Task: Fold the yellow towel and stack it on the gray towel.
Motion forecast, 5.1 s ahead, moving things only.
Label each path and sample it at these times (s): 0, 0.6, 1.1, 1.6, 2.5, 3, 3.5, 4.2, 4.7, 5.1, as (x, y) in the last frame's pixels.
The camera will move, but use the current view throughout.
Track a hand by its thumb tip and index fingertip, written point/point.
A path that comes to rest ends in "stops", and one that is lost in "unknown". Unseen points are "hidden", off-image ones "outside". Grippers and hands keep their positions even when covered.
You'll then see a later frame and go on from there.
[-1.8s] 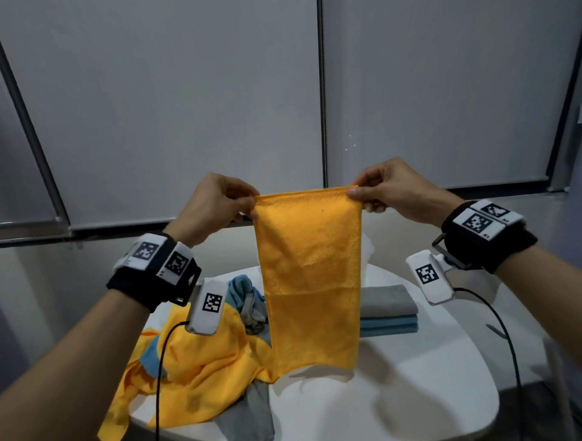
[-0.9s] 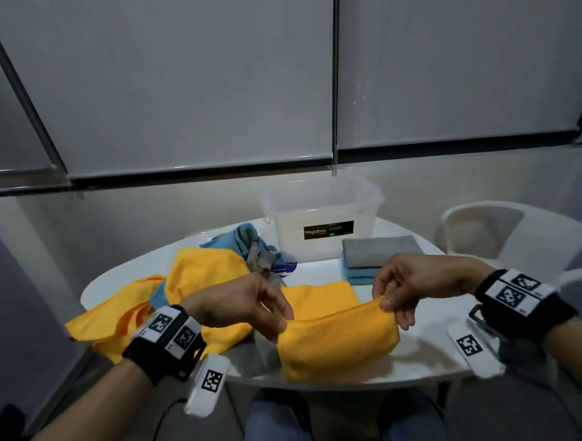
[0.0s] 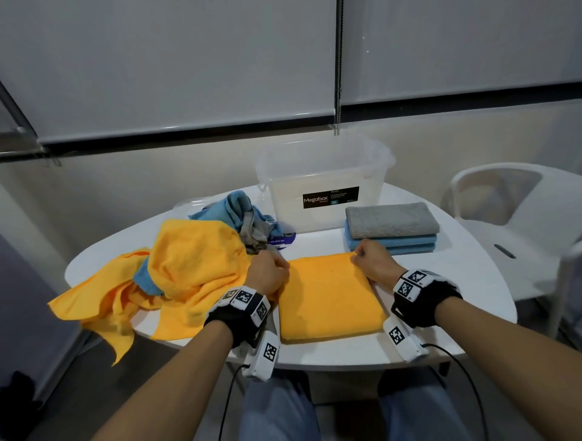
left hand: (285, 270)/(289, 268) (283, 262)/(289, 259) (280, 263)/(286, 258) (278, 254)/(286, 245) (299, 302)/(300, 303) (300, 305)/(295, 309) (291, 280)/(286, 285) (293, 278)/(284, 284) (289, 278)/(280, 279) (293, 285)/(276, 279)
right hand: (355, 256)/(359, 257) (354, 254)/(358, 256) (351, 252)/(358, 255) (367, 249)/(374, 256) (357, 301)/(371, 299) (364, 303)/(372, 292) (357, 274)/(371, 277) (356, 272)/(369, 275) (352, 275)/(371, 272) (354, 283)/(371, 275)

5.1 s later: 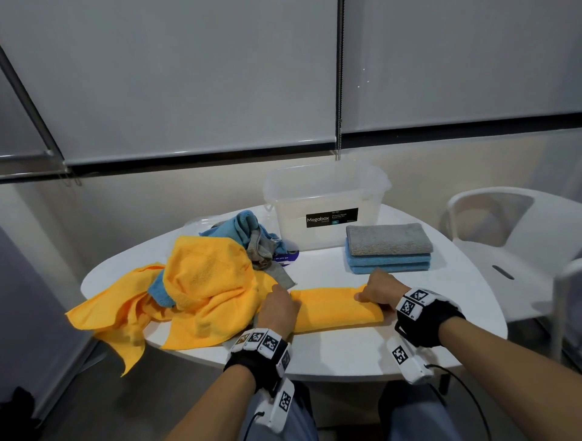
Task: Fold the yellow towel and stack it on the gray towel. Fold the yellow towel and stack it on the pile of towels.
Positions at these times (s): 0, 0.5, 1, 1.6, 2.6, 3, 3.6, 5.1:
yellow towel: (335, 308) (343, 315) (384, 229) (386, 232) (384, 237) (383, 240) (385, 235) (385, 235)
yellow towel: (210, 286) (210, 286) (210, 286) (210, 286) (210, 286) (210, 286) (210, 286) (272, 240)
blue towel: (160, 291) (160, 291) (160, 291) (160, 291) (160, 291) (160, 291) (160, 291) (222, 260)
left hand: (296, 299)/(280, 293) (299, 297)/(294, 300) (351, 224)/(345, 230) (358, 227)/(349, 216) (372, 237)/(368, 236) (369, 246)/(366, 246) (295, 228)/(297, 228) (219, 175)/(227, 175)
right hand: (354, 298)/(369, 290) (367, 306)/(381, 299) (412, 211)/(416, 204) (407, 217)/(419, 210) (403, 236)/(403, 235) (400, 242)/(400, 244) (354, 240)/(359, 249) (253, 156)/(260, 155)

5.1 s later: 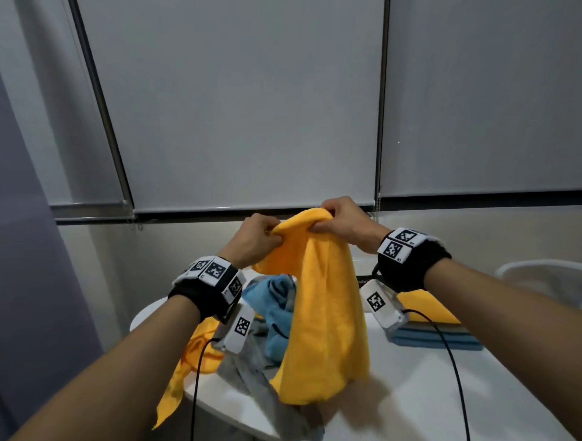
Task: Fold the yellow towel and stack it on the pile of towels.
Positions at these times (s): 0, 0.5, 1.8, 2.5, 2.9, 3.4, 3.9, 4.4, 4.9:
yellow towel: (320, 305) (332, 274) (423, 251) (440, 297) (436, 418) (427, 410) (427, 407) (420, 405) (416, 401)
blue towel: (277, 323) (339, 352) stops
left hand: (276, 239)/(284, 240) (312, 189)/(308, 189) (316, 179)/(315, 178) (333, 260)/(335, 262) (337, 374)/(335, 378) (335, 348)/(330, 350) (334, 347)/(329, 350) (332, 338)/(324, 355) (360, 326)/(355, 319)
right hand: (309, 225)/(315, 224) (350, 214)/(347, 213) (556, 167)/(556, 175) (580, 270)/(563, 270) (540, 396)/(533, 399) (521, 382)/(529, 394) (519, 387)/(531, 394) (507, 380)/(533, 400) (475, 365)/(482, 356)

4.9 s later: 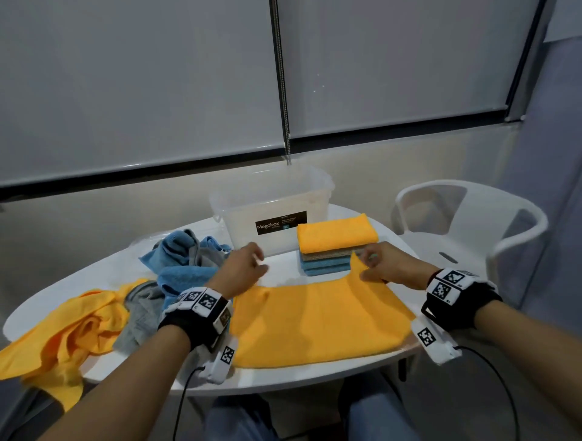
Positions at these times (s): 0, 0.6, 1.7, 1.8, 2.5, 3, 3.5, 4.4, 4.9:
yellow towel: (318, 320) (287, 286) (280, 242) (279, 239) (281, 216) (264, 206) (260, 247) (293, 358) (297, 335)
left hand: (266, 267)/(261, 262) (277, 200)/(276, 196) (218, 180)/(228, 173) (219, 173)/(227, 170) (202, 137)/(199, 135) (182, 104)/(177, 102) (194, 148)/(192, 138) (243, 342)/(246, 339) (250, 301)/(250, 302)
right hand: (364, 278)/(368, 269) (312, 234)/(311, 217) (308, 140)/(307, 143) (308, 135)/(308, 137) (314, 101)/(311, 92) (310, 85)/(309, 86) (300, 138)/(296, 138) (327, 315)/(329, 313) (324, 289)/(330, 293)

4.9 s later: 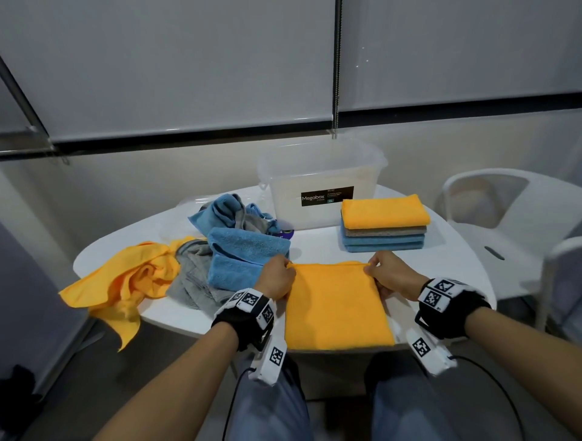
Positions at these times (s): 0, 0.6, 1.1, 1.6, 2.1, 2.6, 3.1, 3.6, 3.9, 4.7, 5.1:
yellow towel: (336, 306) (335, 301) (337, 303) (340, 304) (341, 290) (362, 264) (366, 268) (367, 301) stops
left hand: (292, 268)/(291, 269) (287, 267)/(281, 277) (290, 272)/(282, 275) (338, 318)/(326, 303) (323, 321)/(330, 305) (340, 260)/(342, 256) (329, 291)/(334, 281) (330, 294)/(324, 293) (327, 283)/(318, 281) (320, 278)/(314, 278) (326, 280)/(310, 284)
right hand: (367, 265)/(373, 269) (362, 262)/(369, 267) (365, 266)/(369, 272) (345, 305)/(354, 297) (369, 311)/(382, 307) (389, 275)/(395, 269) (411, 278)/(397, 268) (392, 289)/(401, 294) (390, 279)/(402, 288) (389, 282)/(401, 282) (388, 282)/(401, 280)

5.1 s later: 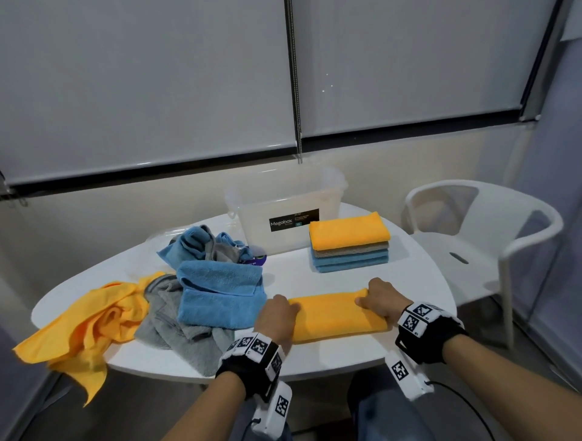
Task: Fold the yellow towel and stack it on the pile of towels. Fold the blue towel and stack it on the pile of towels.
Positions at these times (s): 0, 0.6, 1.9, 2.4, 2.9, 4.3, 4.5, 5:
yellow towel: (336, 316) (346, 206) (347, 219) (336, 215) (325, 205) stops
blue towel: (221, 294) (221, 294) (221, 294) (221, 294) (230, 294) (254, 221) (263, 221) (273, 222)
left hand: (298, 303)/(284, 308) (308, 219)/(297, 209) (337, 242)/(335, 235) (304, 230)/(309, 222) (207, 273)/(215, 271) (247, 176)/(246, 147) (232, 167)/(231, 149) (261, 160)/(278, 154)
right hand: (357, 298)/(369, 295) (371, 205)/(373, 207) (362, 233)/(360, 231) (354, 211)/(352, 209) (258, 272)/(263, 273) (272, 157)/(268, 142) (285, 149)/(268, 132) (286, 156)/(289, 153)

